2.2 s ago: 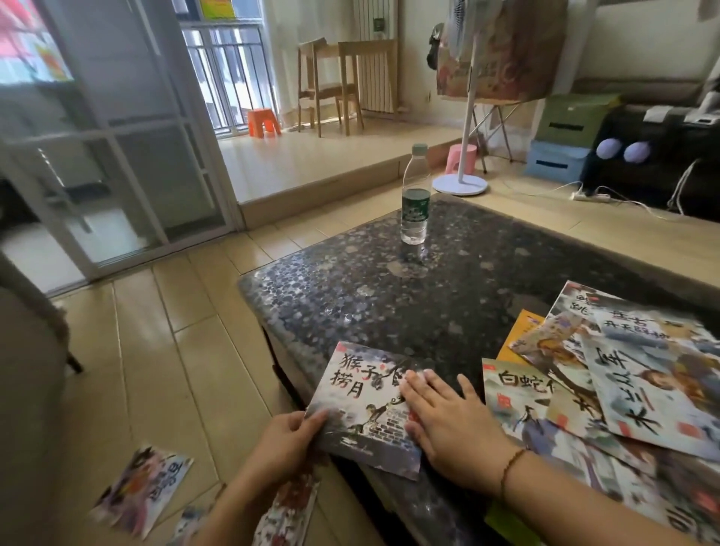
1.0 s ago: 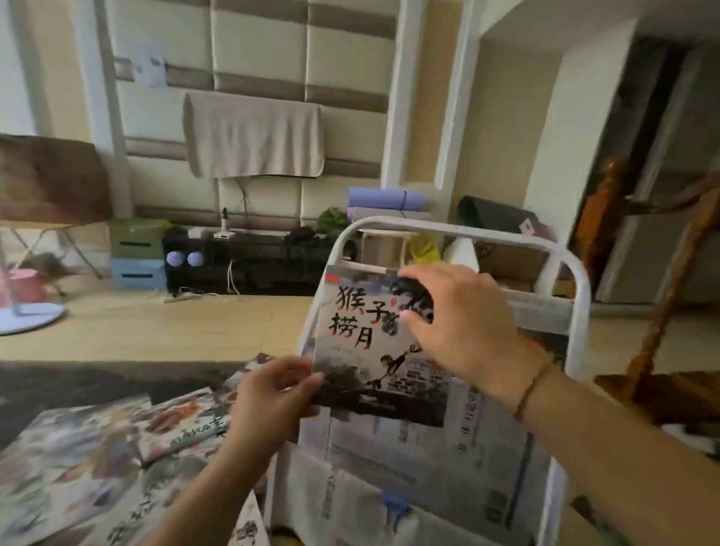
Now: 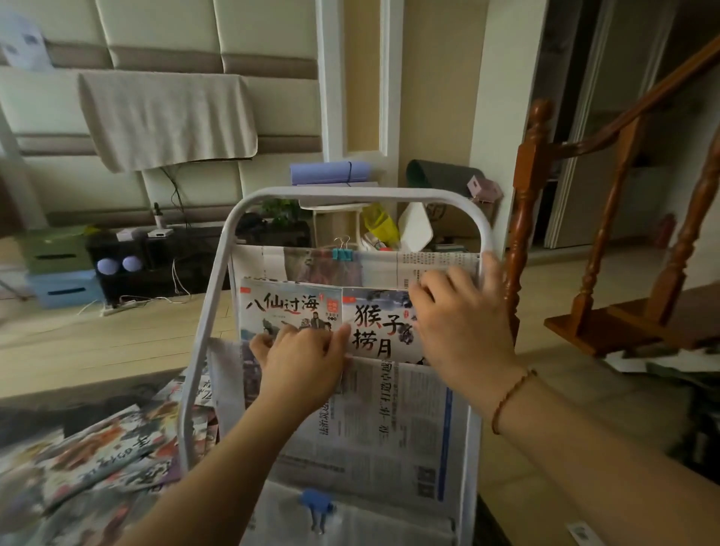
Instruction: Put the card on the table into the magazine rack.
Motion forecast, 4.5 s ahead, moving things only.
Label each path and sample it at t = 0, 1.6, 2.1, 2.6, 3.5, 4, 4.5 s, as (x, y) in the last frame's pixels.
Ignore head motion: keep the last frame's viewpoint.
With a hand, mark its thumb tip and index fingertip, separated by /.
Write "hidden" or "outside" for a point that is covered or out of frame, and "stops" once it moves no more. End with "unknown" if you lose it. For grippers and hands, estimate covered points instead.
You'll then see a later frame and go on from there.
mauve cowherd picture booklet (牛郎织女): hidden hidden outside outside outside outside (272, 517)

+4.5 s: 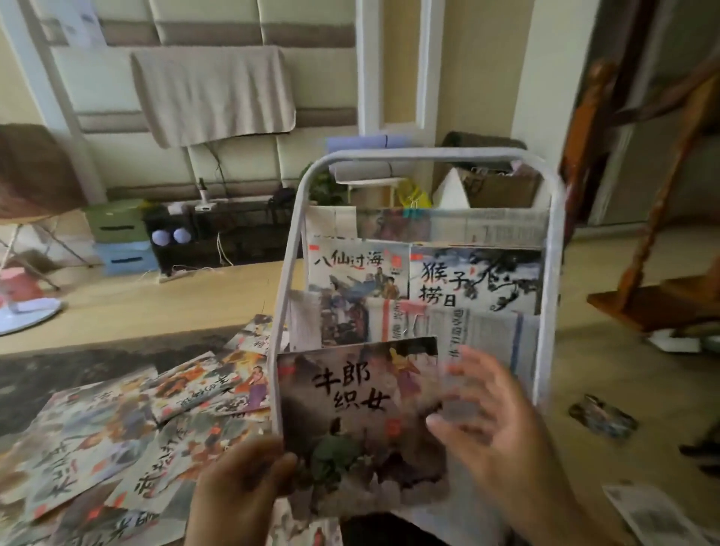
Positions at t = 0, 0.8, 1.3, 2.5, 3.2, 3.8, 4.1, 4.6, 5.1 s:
mauve cowherd picture booklet (牛郎织女): (362, 426) (354, 220) (358, 262) (353, 269) stops
tiger picture booklet (武松打虎): (180, 464) (180, 464) (180, 464) (187, 463) outside (198, 530) (238, 535) (289, 509) (401, 369)
left hand: (298, 465)/(294, 459) (315, 225)/(288, 147) (320, 263)/(317, 206) (187, 524)/(192, 472) outside outside outside outside (333, 420)/(343, 417)
right hand: (422, 425)/(444, 357) (385, 210)/(383, 159) (390, 259)/(399, 218) (233, 521)/(230, 486) outside outside (303, 510)/(299, 497) (351, 489)/(344, 459) (428, 333)/(428, 278)

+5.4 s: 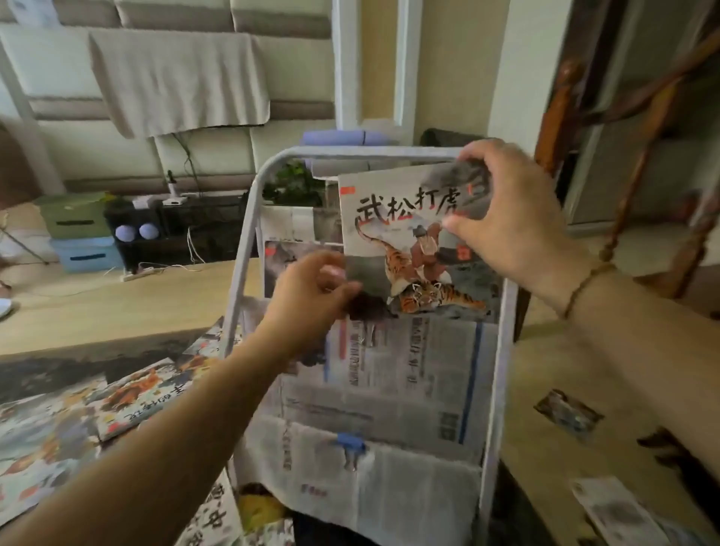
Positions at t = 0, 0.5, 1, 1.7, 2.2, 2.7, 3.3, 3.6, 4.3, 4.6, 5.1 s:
tiger picture booklet (武松打虎): (419, 242) (427, 248) (428, 289) (382, 282) (382, 282) (382, 282) (382, 282) (382, 282) hidden hidden hidden
picture booklet with red-robed woman (孟姜女哭长城): (268, 535) hidden hidden outside outside outside (263, 457) (339, 374) (394, 255) (423, 250) (404, 293)
elephant picture booklet (曹冲称象): (214, 518) (214, 518) (214, 518) (214, 518) (214, 518) (214, 518) (214, 518) (214, 518) (214, 518) (214, 518) (191, 519)
left hand: (359, 282)/(357, 265) (369, 266)/(366, 259) (369, 287)/(365, 310) outside outside outside (234, 479)/(241, 471) (295, 392)/(304, 386) (342, 277)/(345, 271) (368, 263)/(367, 258) (365, 291)/(357, 324)
right hand: (442, 219)/(456, 160) (453, 230)/(471, 180) (474, 273)/(476, 259) outside/(238, 540) outside (282, 528)/(285, 515) (352, 434)/(357, 394) (409, 319)/(416, 256) (413, 214)/(410, 170) (435, 206)/(431, 170) (440, 279)/(440, 249)

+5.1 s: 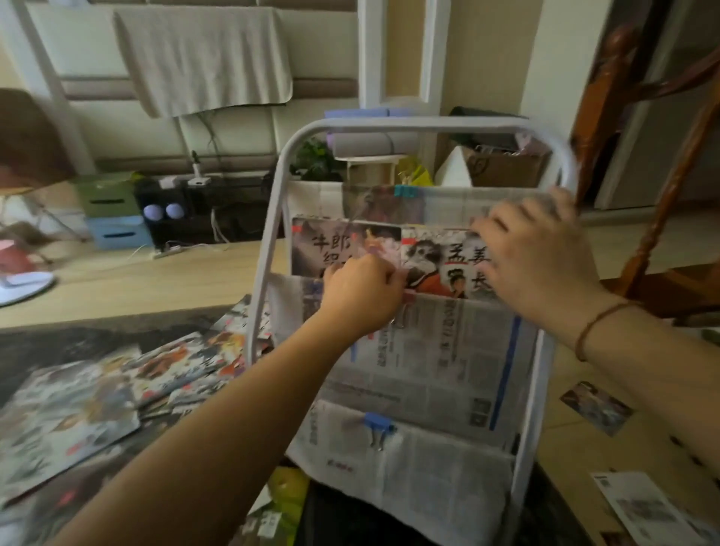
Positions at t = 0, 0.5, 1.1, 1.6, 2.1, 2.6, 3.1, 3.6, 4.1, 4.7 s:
picture booklet with red-robed woman (孟姜女哭长城): (452, 267) (432, 274) stops
elephant picture booklet (曹冲称象): (207, 470) (213, 473) (226, 515) (355, 443) (340, 221) (344, 210) (347, 252) (344, 243) stops
pig and watermelon picture booklet (猪八戒吃西瓜): hidden hidden (151, 493) (151, 493) (151, 493) (151, 493) (151, 493) (151, 493) (179, 497) (227, 506)
dark water jar picture booklet (司马光砸缸): (90, 495) (90, 495) (90, 495) (90, 495) hidden hidden hidden (48, 519) (77, 515) (85, 516)
left hand: (402, 267)/(392, 300) (208, 535)/(200, 467) (184, 516)/(170, 457) (276, 460)/(288, 449) (286, 260)/(291, 255) (306, 240)/(284, 188) (310, 254)/(307, 217) (178, 485)/(177, 439) outside/(139, 521) outside
right hand: (484, 256)/(486, 224) (261, 502)/(274, 465) (291, 501)/(280, 492) (397, 407)/(386, 386) (358, 210)/(359, 140) (355, 187)/(352, 128) (369, 244)/(371, 213) (283, 330)/(287, 309) (213, 483)/(232, 461) outside/(296, 526)

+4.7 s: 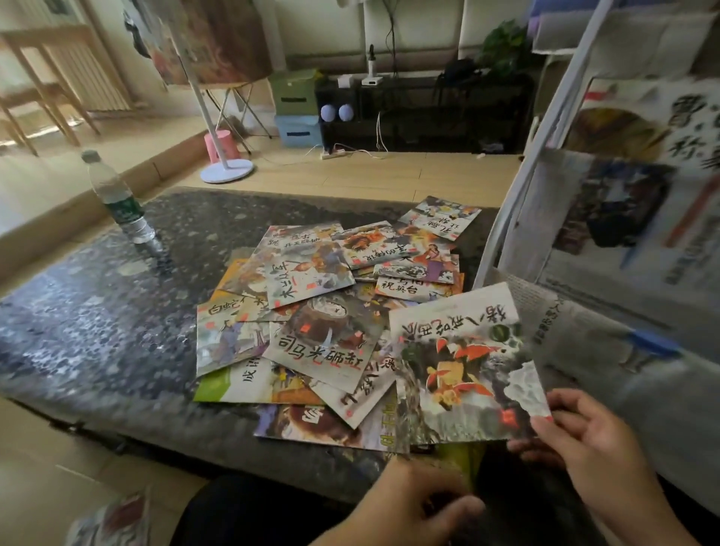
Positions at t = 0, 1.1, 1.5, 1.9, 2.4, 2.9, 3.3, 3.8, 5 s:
pig and watermelon picture booklet (猪八戒吃西瓜): (467, 366) outside outside outside outside outside outside stops
old man and mountain picture booklet (愚公移山): (362, 388) (362, 388) (362, 388) hidden hidden hidden hidden hidden (371, 376)
left hand: (488, 492)/(477, 503) (623, 450)/(629, 446) (659, 360)/(656, 366) outside outside outside outside outside (367, 425)/(357, 389)
right hand: (527, 426)/(528, 408) outside outside outside outside outside outside outside (379, 391)/(372, 395)

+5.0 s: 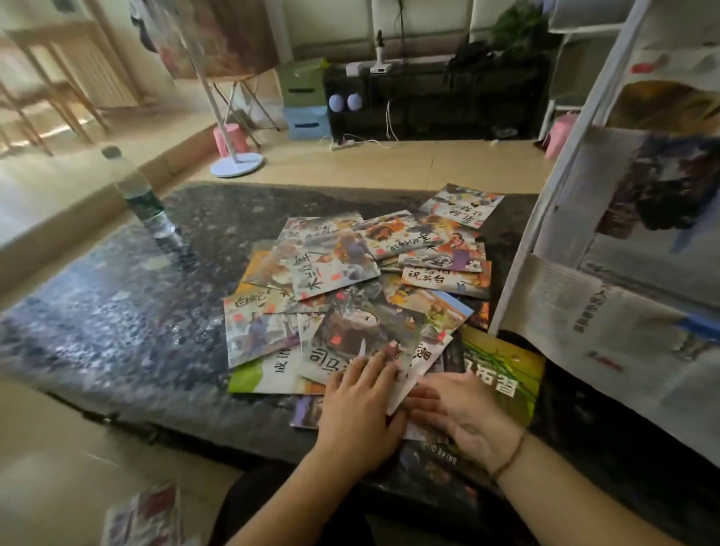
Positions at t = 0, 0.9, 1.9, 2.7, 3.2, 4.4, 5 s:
old man and mountain picture booklet (愚公移山): (411, 366) (620, 399) outside outside outside outside hidden
dark water jar picture booklet (司马光砸缸): (360, 338) (378, 374) (378, 374) (378, 374) (378, 374) (476, 359) outside
left hand: (407, 415)/(393, 378) (538, 376)/(529, 327) outside (645, 93)/(656, 50) (435, 242)/(432, 215) (409, 356)/(414, 351) (650, 83)/outside
right hand: (417, 380)/(410, 385) (692, 378)/(664, 363) outside outside (582, 274)/(574, 257) (522, 316)/(512, 309) outside

